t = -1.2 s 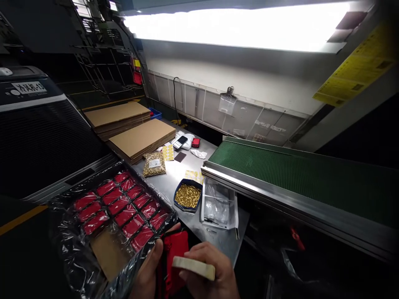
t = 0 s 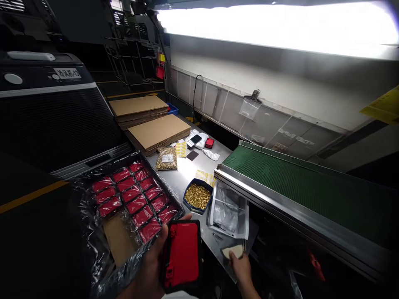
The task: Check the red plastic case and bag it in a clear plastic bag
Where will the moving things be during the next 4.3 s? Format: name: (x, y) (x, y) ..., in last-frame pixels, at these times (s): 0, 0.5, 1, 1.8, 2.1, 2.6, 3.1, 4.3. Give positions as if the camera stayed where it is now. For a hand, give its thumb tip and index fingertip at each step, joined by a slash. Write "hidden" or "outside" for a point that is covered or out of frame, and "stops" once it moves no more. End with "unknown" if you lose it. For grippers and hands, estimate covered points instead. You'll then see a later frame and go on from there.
red plastic case with black trim: (183, 254) (187, 249) (189, 265) (186, 279) (187, 269) (168, 261) (171, 272) (172, 274)
small metal clippers: (218, 237) (218, 237) (218, 237) (218, 237) (218, 237) (218, 239) (198, 230) (179, 243)
left hand: (168, 225)/(183, 217) (188, 287)/(182, 219) unknown

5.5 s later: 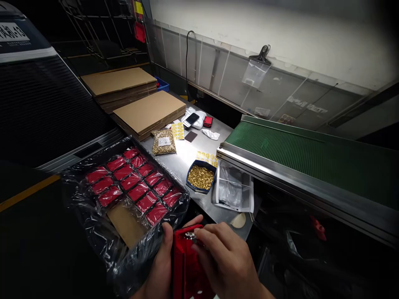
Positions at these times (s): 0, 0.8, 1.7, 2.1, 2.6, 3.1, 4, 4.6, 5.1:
red plastic case with black trim: (189, 264) (195, 269) (211, 259) (214, 251) (226, 265) (230, 268) (236, 275) (226, 271) (211, 250)
small metal clippers: (191, 237) (198, 240) (219, 222) (234, 215) (236, 224) (224, 228) (255, 229) (266, 232) (239, 226)
left hand: (171, 224)/(199, 220) (179, 223)/(207, 224) (212, 260)/(209, 231) (207, 272)/(202, 238) (219, 244)/(209, 266) (224, 244)/(221, 274) (227, 253)/(217, 269) (232, 269)/(214, 226) (216, 263)/(207, 219)
right hand: (202, 246)/(195, 234) (214, 246)/(204, 239) (228, 221)/(221, 233) (237, 214)/(228, 221) (242, 221)/(235, 228) (229, 224)/(223, 231) (265, 233)/(251, 234) (278, 242)/(260, 231) (237, 222)/(234, 223)

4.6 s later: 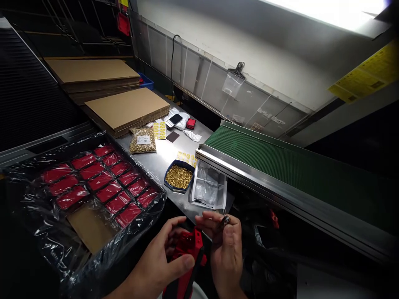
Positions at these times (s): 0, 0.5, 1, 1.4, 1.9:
red plastic case with black trim: (187, 259) (175, 242) (155, 252) (159, 243) (175, 235)
small metal clippers: (225, 221) (209, 221) (202, 216) (195, 212) hidden
left hand: (191, 255)/(182, 220) (179, 253)/(173, 213) (154, 261)/(154, 223) (139, 254)/(149, 220) (150, 232)/(170, 208)
right hand: (231, 227)/(220, 220) (207, 217)/(205, 219) (197, 213)/(197, 209) (181, 253)/(172, 223) (182, 270)/(197, 217)

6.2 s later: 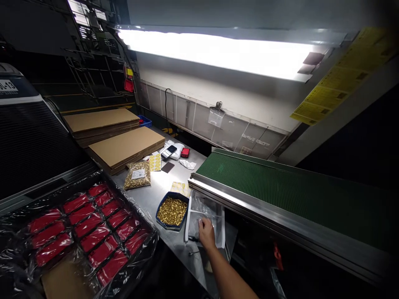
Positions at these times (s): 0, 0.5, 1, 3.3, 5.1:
red plastic case with black trim: hidden (207, 289) (204, 274) outside hidden
clear plastic bag: (205, 218) (204, 223) (204, 226) (197, 265) hidden
right hand: (200, 220)/(198, 224) (199, 229)/(199, 229) (203, 234)/(203, 233) (217, 229)/(216, 230) unknown

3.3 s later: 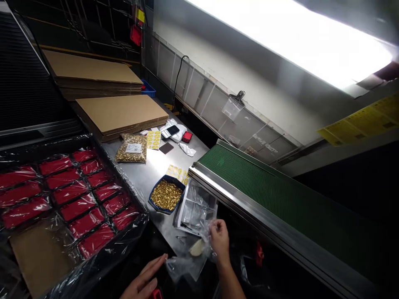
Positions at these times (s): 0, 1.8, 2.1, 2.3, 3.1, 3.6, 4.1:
red plastic case with black trim: (156, 294) hidden hidden hidden outside hidden outside
clear plastic bag: (190, 256) hidden outside outside outside outside outside

